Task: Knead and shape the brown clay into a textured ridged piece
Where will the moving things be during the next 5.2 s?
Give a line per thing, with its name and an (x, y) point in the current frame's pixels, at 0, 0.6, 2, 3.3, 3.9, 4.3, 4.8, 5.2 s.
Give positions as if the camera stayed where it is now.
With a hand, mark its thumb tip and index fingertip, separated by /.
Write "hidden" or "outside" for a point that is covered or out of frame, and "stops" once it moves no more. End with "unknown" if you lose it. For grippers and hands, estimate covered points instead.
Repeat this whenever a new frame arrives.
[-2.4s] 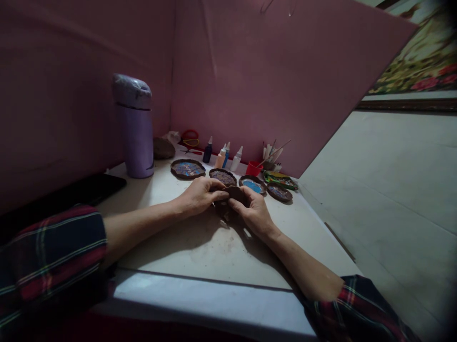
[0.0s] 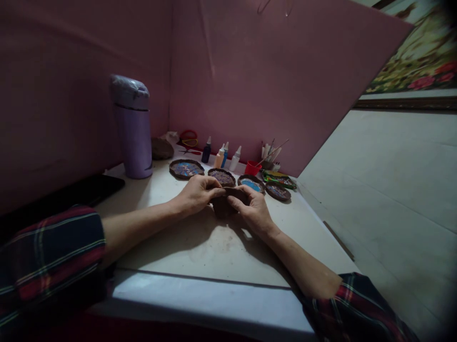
left hand: (226, 191)/(223, 196) (224, 192)/(221, 196) (226, 187)/(223, 192) (226, 188)/(225, 194) (223, 192)/(221, 195) (226, 184)/(222, 193) (229, 187)/(223, 190) (230, 199)/(226, 191)
right hand: (228, 198)/(229, 195) (228, 198)/(231, 193) (230, 196)/(232, 194) (228, 197)/(229, 196) (228, 197)/(231, 195) (231, 195)/(235, 192) (232, 194)/(236, 191) (234, 191)/(234, 190)

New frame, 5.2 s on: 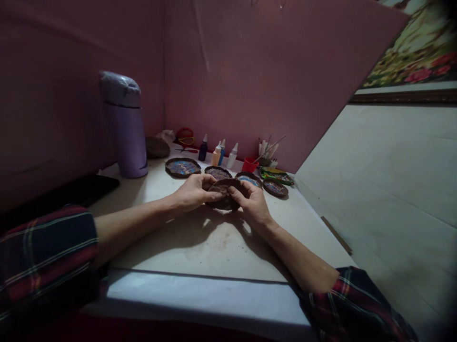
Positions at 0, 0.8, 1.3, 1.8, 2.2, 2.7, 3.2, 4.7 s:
flattened brown clay piece: (225, 194) (228, 194) (228, 196) (226, 196) (224, 199) (226, 198) (219, 203) (219, 203)
left hand: (226, 196)/(222, 189) (228, 195)/(223, 196) (228, 197)/(224, 201) (230, 198)/(226, 203) (227, 198)/(223, 202) (227, 194)/(224, 194) (222, 179)/(218, 184) (221, 183)/(219, 184)
right hand: (230, 188)/(230, 187) (233, 185)/(232, 186) (234, 184)/(233, 189) (232, 186)/(230, 196) (236, 186)/(228, 179) (234, 186)/(231, 178) (225, 199)/(224, 191) (222, 197)/(221, 195)

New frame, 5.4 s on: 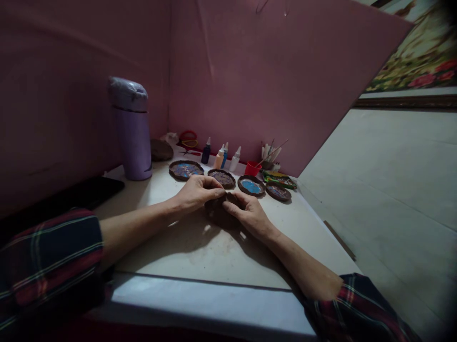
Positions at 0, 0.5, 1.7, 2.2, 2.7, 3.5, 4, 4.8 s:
flattened brown clay piece: (222, 208) (220, 209) (220, 210) (219, 211) (223, 197) (222, 206) (234, 187) (235, 187)
left hand: (228, 192)/(224, 194) (230, 194)/(229, 192) (229, 193)/(226, 196) (229, 189)/(226, 192) (224, 177)/(220, 188) (229, 192)/(226, 192) (225, 181)/(227, 192) (226, 205)/(228, 199)
right hand: (225, 204)/(220, 198) (223, 206)/(219, 201) (222, 205)/(220, 204) (221, 206)/(219, 205) (230, 196)/(231, 195) (224, 203)/(222, 199) (243, 185)/(243, 184) (239, 187)/(242, 188)

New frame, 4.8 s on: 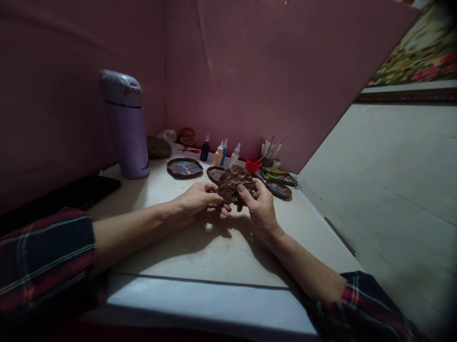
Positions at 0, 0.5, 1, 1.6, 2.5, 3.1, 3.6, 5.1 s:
left hand: (226, 202)/(228, 196) (226, 200)/(231, 196) (226, 200)/(230, 196) (231, 200)/(230, 197) (228, 195)/(229, 197) (228, 192)/(231, 196) (227, 201)/(228, 197) (227, 188)/(225, 189)

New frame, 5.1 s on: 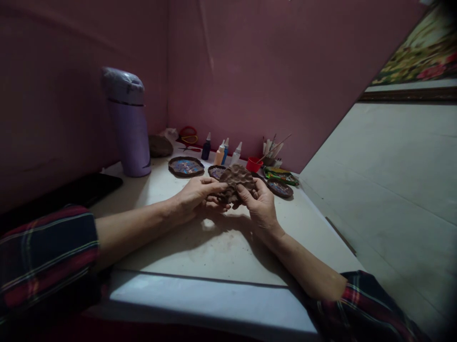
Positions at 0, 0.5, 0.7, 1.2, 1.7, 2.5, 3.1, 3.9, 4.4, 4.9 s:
left hand: (228, 186)/(226, 188) (226, 187)/(226, 188) (227, 187)/(226, 188) (227, 194)/(224, 188) (228, 193)/(226, 188) (233, 197)/(227, 189) (228, 187)/(227, 187) (233, 195)/(229, 187) (227, 198)/(228, 193) (226, 186)/(226, 187)
right hand: (239, 184)/(243, 184) (238, 184)/(242, 183) (237, 185)/(241, 183) (233, 188)/(239, 184) (234, 188)/(239, 183) (233, 189)/(239, 183) (235, 187)/(240, 183) (233, 189)/(238, 187) (230, 191)/(237, 188) (235, 188)/(238, 186)

